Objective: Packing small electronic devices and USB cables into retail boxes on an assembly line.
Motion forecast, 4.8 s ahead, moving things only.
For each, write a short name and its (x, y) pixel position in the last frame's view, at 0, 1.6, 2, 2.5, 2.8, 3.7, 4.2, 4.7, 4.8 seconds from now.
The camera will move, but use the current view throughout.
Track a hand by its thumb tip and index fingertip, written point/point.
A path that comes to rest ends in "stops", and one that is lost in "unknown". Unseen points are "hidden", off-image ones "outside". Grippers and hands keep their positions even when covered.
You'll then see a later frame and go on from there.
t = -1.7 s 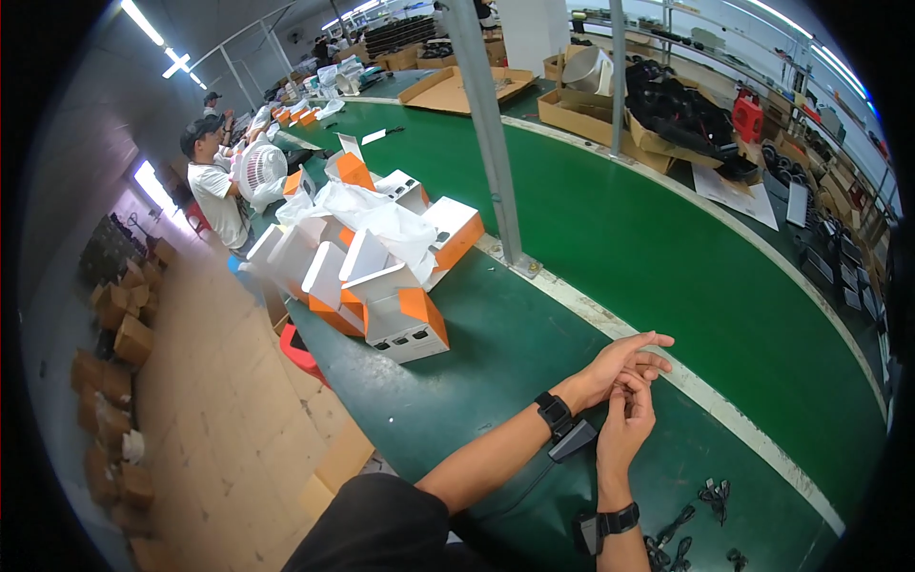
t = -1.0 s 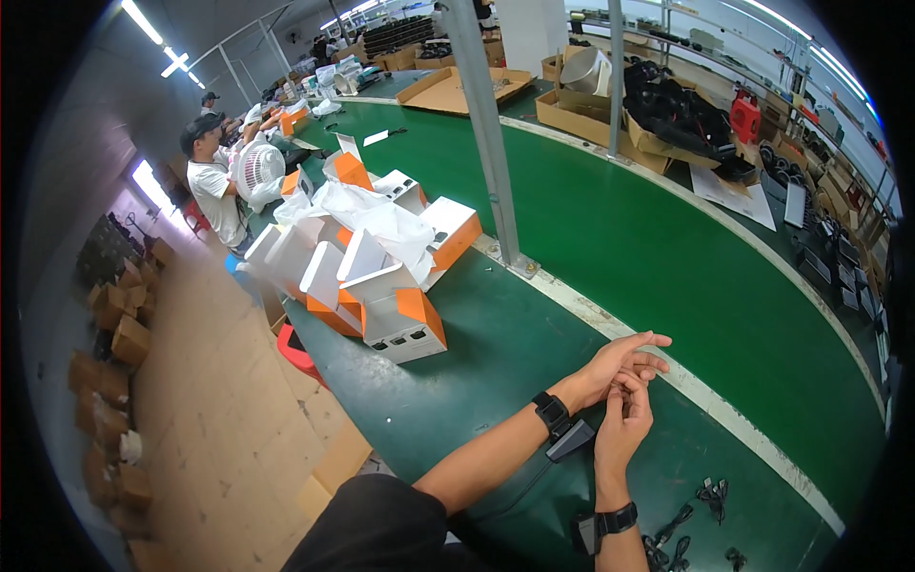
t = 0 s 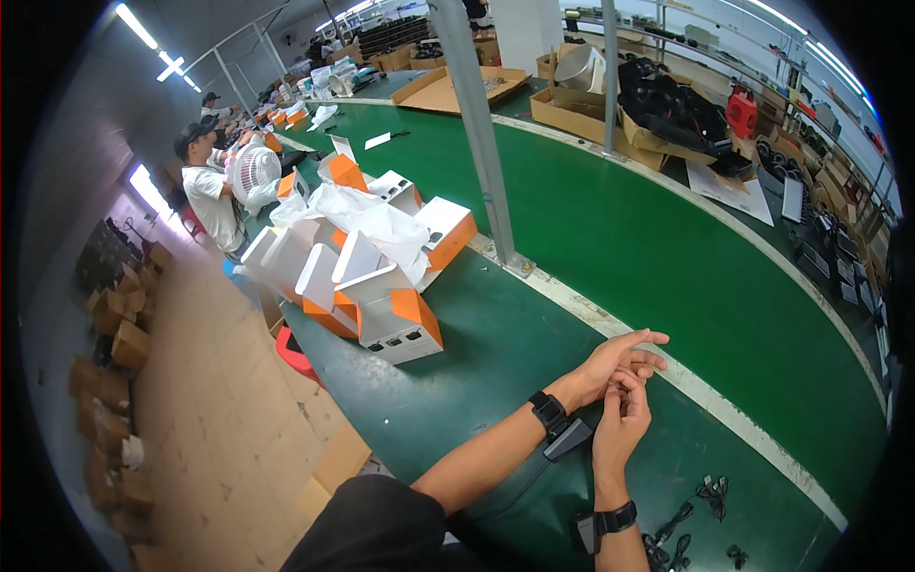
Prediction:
right hand: (619, 384)/(617, 375) (698, 479)/(669, 426) unknown

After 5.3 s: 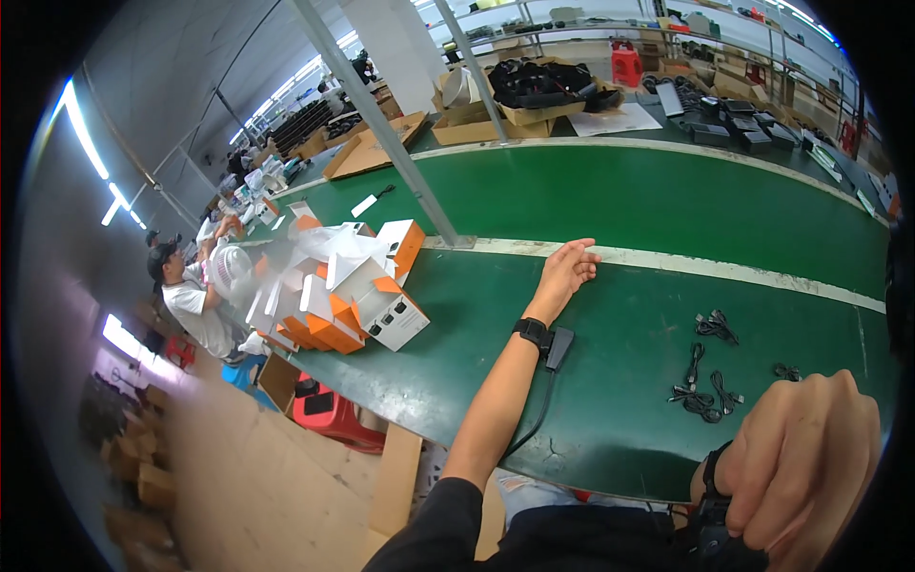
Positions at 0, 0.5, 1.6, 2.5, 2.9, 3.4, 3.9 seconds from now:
left hand: (583, 244)/(595, 240) (583, 245)/(595, 241) (584, 245)/(595, 241) (583, 247)/(594, 243) (569, 245)/(580, 241) (553, 364)/(573, 353) (417, 364)/(447, 357)
right hand: (817, 527)/(799, 535) (769, 556)/(794, 530) (791, 542)/(802, 521) (820, 525)/(821, 522) unknown

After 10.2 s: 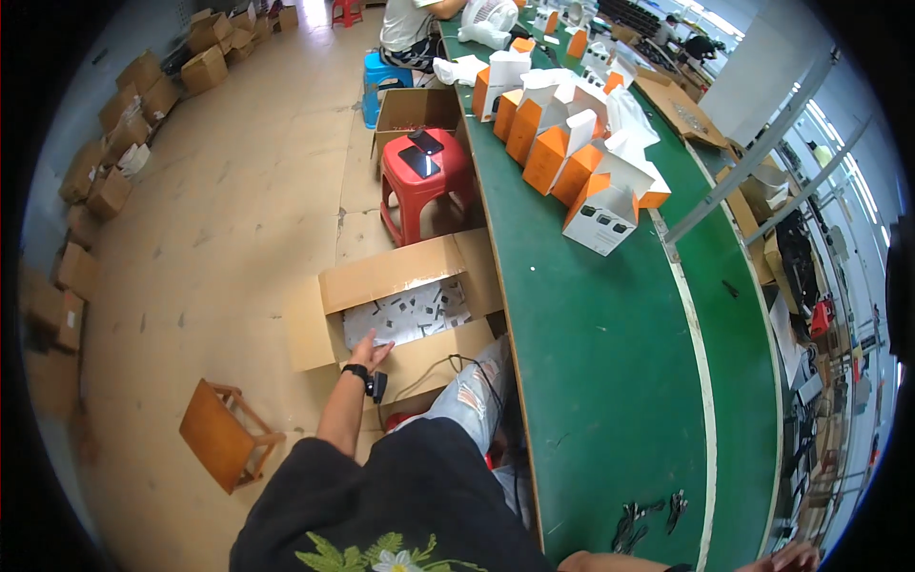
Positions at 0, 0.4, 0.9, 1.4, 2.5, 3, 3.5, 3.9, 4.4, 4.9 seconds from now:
white paper leaflet: (369, 337) (438, 284) hidden hidden hidden hidden hidden hidden hidden hidden
left hand: (376, 331)/(379, 336) (424, 276)/(442, 276) (728, 332)/(733, 356) (705, 381)/(701, 394) (702, 389)/(699, 398) (700, 390)/(698, 398) (699, 391)/(698, 398) (699, 392)/(697, 399) (692, 381)/(692, 387) (694, 388)/(693, 395)

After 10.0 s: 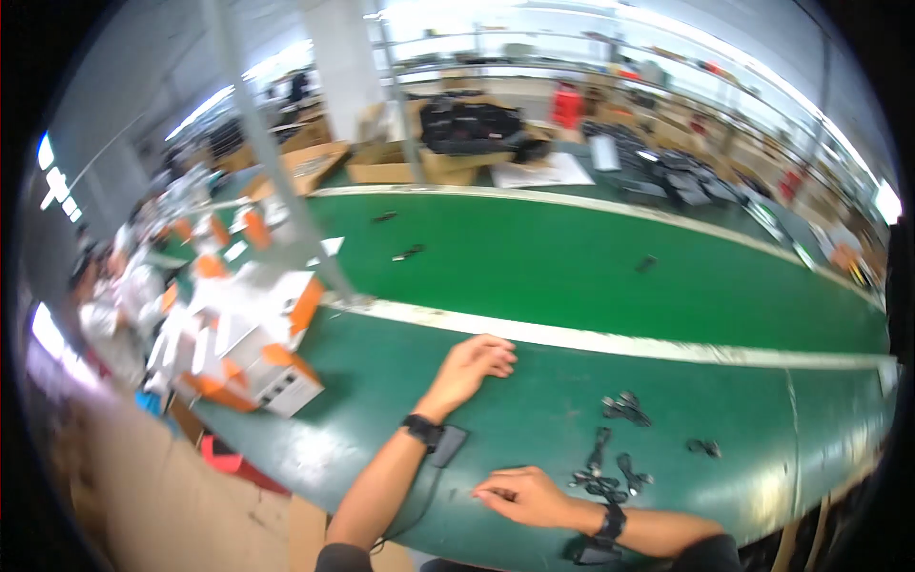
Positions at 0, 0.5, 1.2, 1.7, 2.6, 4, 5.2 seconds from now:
coiled black USB cable: (646, 263) (646, 263) (646, 263) (646, 263) (646, 263) (673, 268) hidden
coiled black USB cable: (383, 217) (383, 217) (383, 217) (383, 217) (383, 217) (383, 217) (431, 250)
right hand: (484, 497)/(479, 493) (486, 494)/(479, 492) (489, 490)/(482, 491) (490, 492)/(482, 491) (489, 492)/(484, 491) (684, 267)/(684, 261) (485, 247)/(489, 240)

